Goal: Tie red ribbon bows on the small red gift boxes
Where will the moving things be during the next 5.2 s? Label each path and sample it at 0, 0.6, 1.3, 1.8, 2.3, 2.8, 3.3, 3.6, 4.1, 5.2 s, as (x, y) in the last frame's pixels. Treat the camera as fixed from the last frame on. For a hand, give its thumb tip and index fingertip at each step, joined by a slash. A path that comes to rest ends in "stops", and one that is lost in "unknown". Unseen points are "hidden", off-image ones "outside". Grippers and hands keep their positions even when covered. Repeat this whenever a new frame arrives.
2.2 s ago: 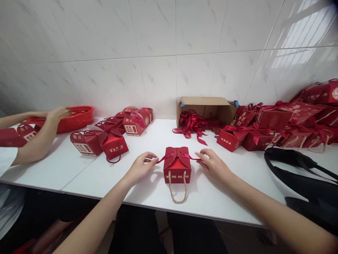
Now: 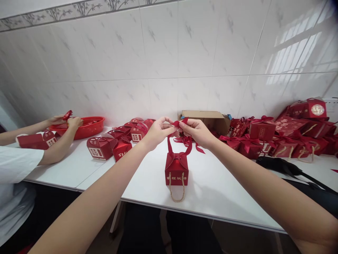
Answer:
red gift box with gold rope handle: (177, 170) (177, 170) (177, 170) (177, 170) (178, 170) (179, 173) (181, 174) (181, 175) (179, 176) (178, 177)
red satin ribbon: (178, 126) (177, 138) (177, 157) (177, 160) (179, 161) (179, 164) (188, 151) (184, 153) (179, 155) (173, 158)
left hand: (179, 127)/(173, 125) (162, 134)/(158, 124) (171, 158)/(169, 155) (175, 161)/(171, 163) (176, 161)/(166, 165) (172, 166)/(161, 168) (185, 156)/(185, 153) (182, 152)/(180, 145) (178, 152)/(175, 147) (182, 146)/(177, 154)
right hand: (181, 123)/(177, 130) (201, 133)/(195, 135) (186, 159)/(180, 154) (182, 163)/(188, 163) (188, 159)/(193, 165) (194, 157)/(196, 165) (198, 150)/(196, 152) (187, 158)/(184, 152) (179, 159)/(175, 158) (177, 166)/(172, 165)

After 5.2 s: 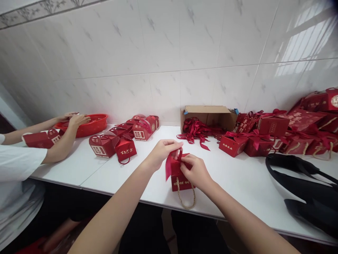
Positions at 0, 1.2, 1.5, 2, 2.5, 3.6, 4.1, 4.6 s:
red satin ribbon: (176, 157) (181, 161) (183, 159) (185, 159) (183, 164) (179, 166) stops
left hand: (186, 144)/(181, 152) (177, 162)/(180, 163) (178, 160)/(180, 162) (184, 161)/(185, 160) (180, 163)/(183, 164) (179, 160)/(180, 161) (177, 165)/(176, 164) (179, 167)/(178, 168)
right hand: (181, 165)/(175, 164) (184, 161)/(181, 161) (185, 159)/(182, 162) (185, 156)/(182, 159) (197, 165)/(193, 160) (190, 167)/(177, 173) (190, 166)/(176, 172) (187, 168)/(178, 174)

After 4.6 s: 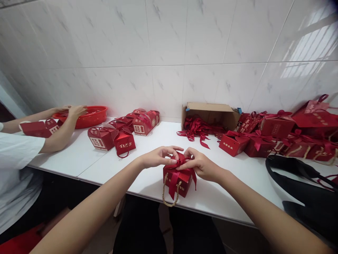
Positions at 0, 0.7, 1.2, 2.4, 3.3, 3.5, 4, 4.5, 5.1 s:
red gift box with gold rope handle: (178, 179) (178, 177) (178, 177) (180, 176) (180, 177) (181, 177) (181, 175) (248, 157) (249, 157)
red satin ribbon: (178, 164) (178, 162) (179, 163) (185, 162) (183, 163) (184, 163) (182, 163) (252, 148) (255, 149)
left hand: (178, 164)/(177, 165) (175, 159)/(176, 164) (180, 157)/(178, 160) (184, 163)/(182, 162) (185, 163)/(176, 164) (185, 164)/(177, 164) (174, 151)/(177, 152) (124, 140)/(114, 135) (119, 138)/(117, 134)
right hand: (186, 165)/(177, 171) (187, 163)/(177, 171) (190, 162)/(178, 169) (191, 155)/(190, 156) (192, 155)/(193, 157) (193, 156)/(193, 158) (183, 187)/(187, 150) (214, 154)/(220, 136) (203, 145)/(203, 148)

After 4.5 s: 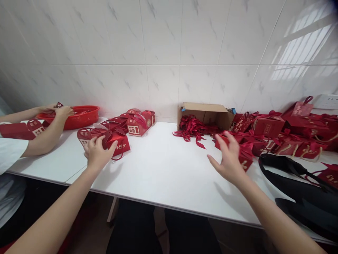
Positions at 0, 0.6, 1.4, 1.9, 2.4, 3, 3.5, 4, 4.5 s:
red gift box with red cord handle: (120, 143) (119, 144) (158, 161) (172, 158) (172, 153) (170, 155) (173, 154) (173, 152) (173, 150)
red satin ribbon: hidden (198, 142) (199, 143) (199, 127) (190, 140) (187, 147) (189, 145) (187, 145) (171, 137)
left hand: (117, 142)/(106, 137) (112, 140)/(109, 136) (157, 162)/(157, 159) (175, 157)/(170, 150) (172, 149)/(173, 148) stops
right hand: (210, 154)/(216, 136) (199, 145)/(199, 148) (200, 147)/(202, 147) (197, 124)/(199, 128) (181, 138)/(180, 140) (178, 143)/(179, 143) (179, 142)/(178, 141) (179, 141)/(179, 140) (173, 139)/(171, 143)

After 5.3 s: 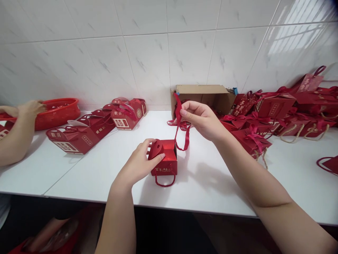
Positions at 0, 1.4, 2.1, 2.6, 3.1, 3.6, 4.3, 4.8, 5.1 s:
red gift box with red cord handle: (164, 158) (170, 157) (174, 158) (172, 159) (173, 158) (170, 162) stops
red satin ribbon: (180, 123) (180, 137) (164, 142) (163, 143) (172, 143) (172, 147) (170, 147) stops
left hand: (163, 153)/(160, 142) (160, 143)/(157, 142) (162, 143)/(159, 141) (144, 148)/(143, 154) (145, 137)/(144, 140) (161, 147)/(154, 156) (148, 149)/(145, 151) (147, 157)/(151, 142) (140, 136)/(147, 133)
right hand: (181, 111)/(182, 116) (173, 128)/(177, 134) (164, 141)/(170, 147) (169, 138)/(171, 141) (183, 146)/(190, 149) (186, 149)/(193, 150) (189, 142)/(194, 147) (191, 143)/(185, 140) (195, 134)/(193, 124)

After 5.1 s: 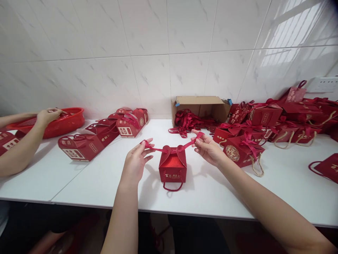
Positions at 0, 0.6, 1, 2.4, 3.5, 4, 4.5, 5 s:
red satin ribbon: (173, 150) (173, 149) (173, 149) (175, 140) (173, 126) (173, 155) (175, 156) (180, 155)
left hand: (147, 143)/(152, 140) (140, 140)/(141, 141) (137, 143)/(136, 146) (157, 97)/(155, 100) (158, 120)/(156, 119) (135, 160)/(136, 158) (170, 156)/(162, 163) (167, 156)/(161, 155)
right hand: (195, 140)/(193, 132) (197, 136)/(201, 138) (200, 133)/(204, 138) (195, 88)/(192, 93) (194, 117)/(187, 117) (212, 147)/(210, 146) (182, 153)/(193, 160) (193, 149)/(194, 156)

